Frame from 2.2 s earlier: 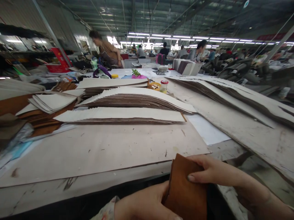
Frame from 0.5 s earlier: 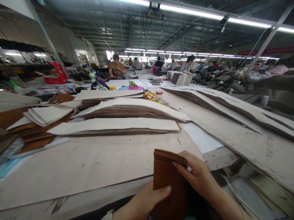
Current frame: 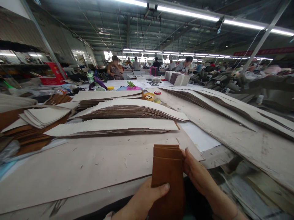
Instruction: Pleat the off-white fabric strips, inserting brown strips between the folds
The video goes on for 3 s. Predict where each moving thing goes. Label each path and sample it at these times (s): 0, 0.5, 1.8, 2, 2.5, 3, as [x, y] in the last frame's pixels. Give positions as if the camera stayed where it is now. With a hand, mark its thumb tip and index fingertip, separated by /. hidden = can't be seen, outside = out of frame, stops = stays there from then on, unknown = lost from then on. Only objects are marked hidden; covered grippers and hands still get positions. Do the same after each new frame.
small bundle of brown strips with off-white backing: [168, 186] [167, 187] [159, 184] [142, 185] [139, 181] [144, 175]
left hand: [170, 187]/[175, 179] [169, 185]/[172, 176] outside/[170, 166] [146, 177]/[154, 161] [120, 153]/[139, 147] [133, 143]/[140, 140]
right hand: [185, 148]/[169, 147] [183, 159]/[179, 147] [183, 208]/[171, 147] [160, 181]/[158, 144] [142, 152]/[136, 145] [153, 167]/[144, 165]

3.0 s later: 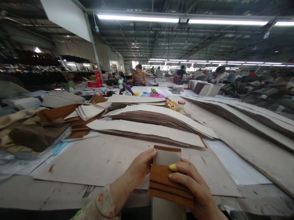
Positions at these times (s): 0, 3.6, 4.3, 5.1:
small bundle of brown strips with off-white backing: [169, 189] [169, 173] [166, 170] [166, 170]
left hand: [159, 151]/[165, 150] [121, 160]/[121, 156] [113, 176]/[116, 166] [111, 173]/[111, 164]

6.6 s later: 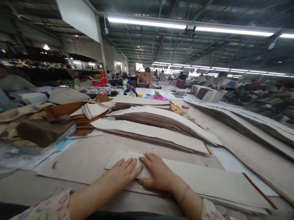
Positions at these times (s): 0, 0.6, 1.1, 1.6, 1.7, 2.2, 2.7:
small bundle of brown strips with off-white backing: [191, 179] [180, 173] [174, 124] [170, 134] [169, 134] [164, 133] [163, 133]
left hand: [131, 173]/[141, 168] [129, 163]/[143, 159] [140, 127]/[148, 121] [137, 135]/[145, 128] [137, 135]/[145, 128] [141, 134]/[145, 128] [143, 133]/[145, 128]
right hand: [141, 184]/[140, 160] [206, 193]/[188, 172] unknown

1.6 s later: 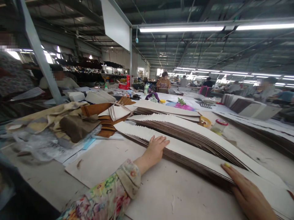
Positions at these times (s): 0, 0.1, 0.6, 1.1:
small bundle of brown strips with off-white backing: [202, 158] [201, 157] [194, 154] [192, 153]
left hand: [160, 149]/[170, 143] [160, 149]/[170, 143] [164, 149]/[169, 143] [167, 148]/[168, 141]
right hand: [234, 184]/[223, 166] [234, 184]/[223, 166] [228, 180]/[222, 165] [234, 178]/[232, 167]

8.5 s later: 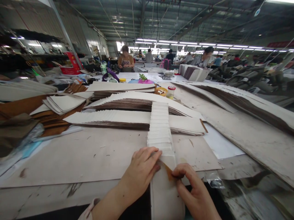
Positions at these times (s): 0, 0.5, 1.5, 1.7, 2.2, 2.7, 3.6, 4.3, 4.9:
left hand: [155, 165]/[163, 155] [159, 170]/[161, 166] [169, 167]/[176, 162] [169, 168]/[176, 161] [169, 171]/[174, 165] [161, 170]/[163, 165] [154, 173]/[155, 164] [148, 175]/[153, 165] [143, 159]/[148, 153]
right hand: [180, 179]/[175, 177] [180, 178]/[184, 161] [181, 180]/[174, 169] [180, 179]/[174, 170] [178, 174]/[179, 159] [175, 173]/[168, 157] [163, 172]/[160, 161] [159, 172]/[153, 164] [158, 172]/[153, 166]

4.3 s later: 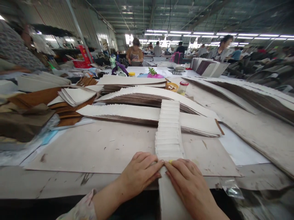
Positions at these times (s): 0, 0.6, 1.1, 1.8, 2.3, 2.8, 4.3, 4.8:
left hand: [159, 174]/[163, 164] [154, 157]/[159, 151] [159, 161]/[162, 161] [162, 161]/[163, 161] [169, 163]/[175, 150] [171, 164]/[182, 157] [174, 171]/[178, 164] [172, 170]/[171, 167]
right hand: [171, 173]/[164, 163] [171, 174]/[164, 165] [172, 177]/[166, 167] [173, 180]/[166, 170] [172, 179]/[167, 170] [183, 181]/[176, 171] [185, 171]/[181, 152] [182, 172]/[172, 159]

